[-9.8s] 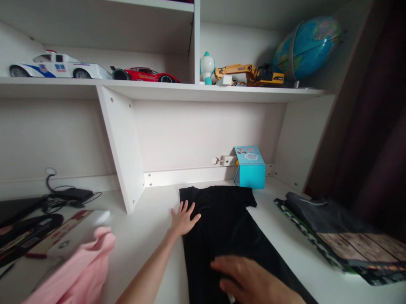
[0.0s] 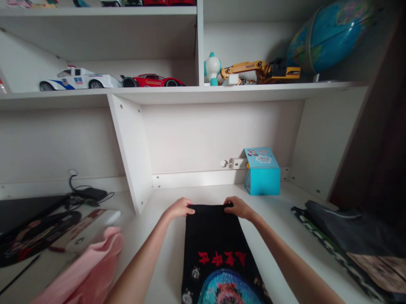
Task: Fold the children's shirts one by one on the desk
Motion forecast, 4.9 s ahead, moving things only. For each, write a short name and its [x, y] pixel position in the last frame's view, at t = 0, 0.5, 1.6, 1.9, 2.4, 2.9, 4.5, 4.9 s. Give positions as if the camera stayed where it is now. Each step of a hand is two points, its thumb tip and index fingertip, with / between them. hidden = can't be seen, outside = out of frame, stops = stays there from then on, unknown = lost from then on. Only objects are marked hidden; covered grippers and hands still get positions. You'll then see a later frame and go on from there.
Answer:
black printed T-shirt: [219, 252] [219, 257] [249, 252] [249, 278] [254, 275] outside outside outside
left hand: [195, 214]/[195, 213] [197, 216]/[200, 213] [232, 281]/[233, 279] [230, 258]/[220, 233] [217, 257]/[214, 256] [266, 293]/[251, 247] [237, 271]/[245, 267] [236, 276]/[244, 270]
right hand: [224, 210]/[225, 208] [230, 215]/[232, 212] [280, 284]/[265, 274] [270, 273]/[267, 244] [283, 269]/[282, 265] [333, 278]/[305, 253] [271, 206]/[269, 212] [116, 293]/[113, 274]

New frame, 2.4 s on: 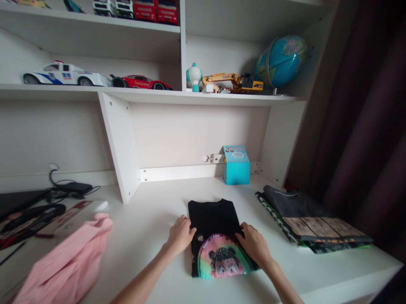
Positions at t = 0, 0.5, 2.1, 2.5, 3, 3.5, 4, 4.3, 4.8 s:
black printed T-shirt: [219, 238] [248, 251] [291, 213] stops
pink T-shirt: [69, 263] [69, 263] [69, 263] [69, 263] [117, 236] [175, 220] [212, 264] [214, 250] [186, 262]
left hand: [193, 228]/[191, 229] [223, 245]/[218, 218] [207, 237]/[213, 234] [206, 241]/[212, 236] [207, 244]/[214, 237] [211, 260]/[223, 215] [219, 243]/[218, 248] [205, 205]/[204, 216] [186, 206]/[191, 214]
right hand: [239, 233]/[240, 231] [266, 230]/[253, 218] [235, 189]/[233, 193] [108, 259]/[104, 247] [152, 207]/[149, 208] [199, 236]/[201, 242] [239, 253]/[235, 237] [242, 246]/[242, 241] outside/[221, 256]

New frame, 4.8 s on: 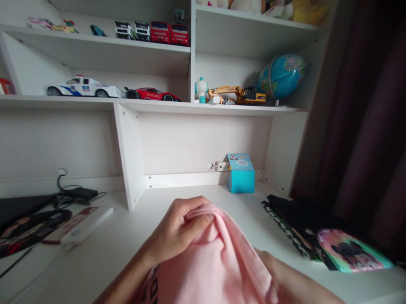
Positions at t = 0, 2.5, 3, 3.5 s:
pink T-shirt: [209, 266] [207, 242] [205, 244] [202, 241]
left hand: [205, 211]/[208, 219] [193, 226]/[192, 214] [181, 214]/[182, 207] [176, 215]/[174, 213]

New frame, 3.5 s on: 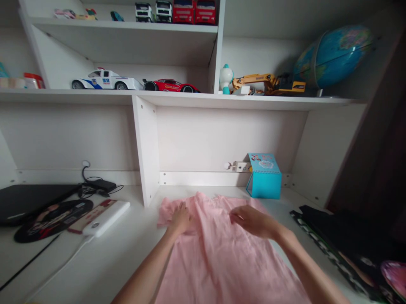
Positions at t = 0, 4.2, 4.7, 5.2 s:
pink T-shirt: [221, 249] [242, 250] [242, 250] hidden
left hand: [191, 216]/[190, 213] [212, 215]/[208, 204] [215, 213]/[217, 204] [223, 223]/[226, 213]

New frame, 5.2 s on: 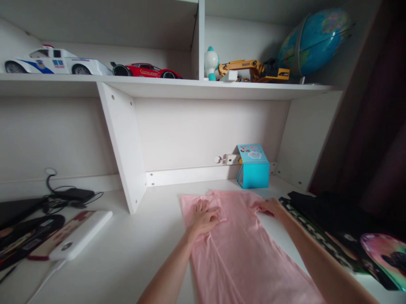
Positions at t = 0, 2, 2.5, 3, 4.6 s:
pink T-shirt: hidden [219, 249] [218, 244] [218, 244] [243, 289]
left hand: [218, 220]/[220, 209] [195, 206]/[196, 199] [220, 219]/[213, 203] [224, 211]/[214, 197] [206, 268]/[199, 282]

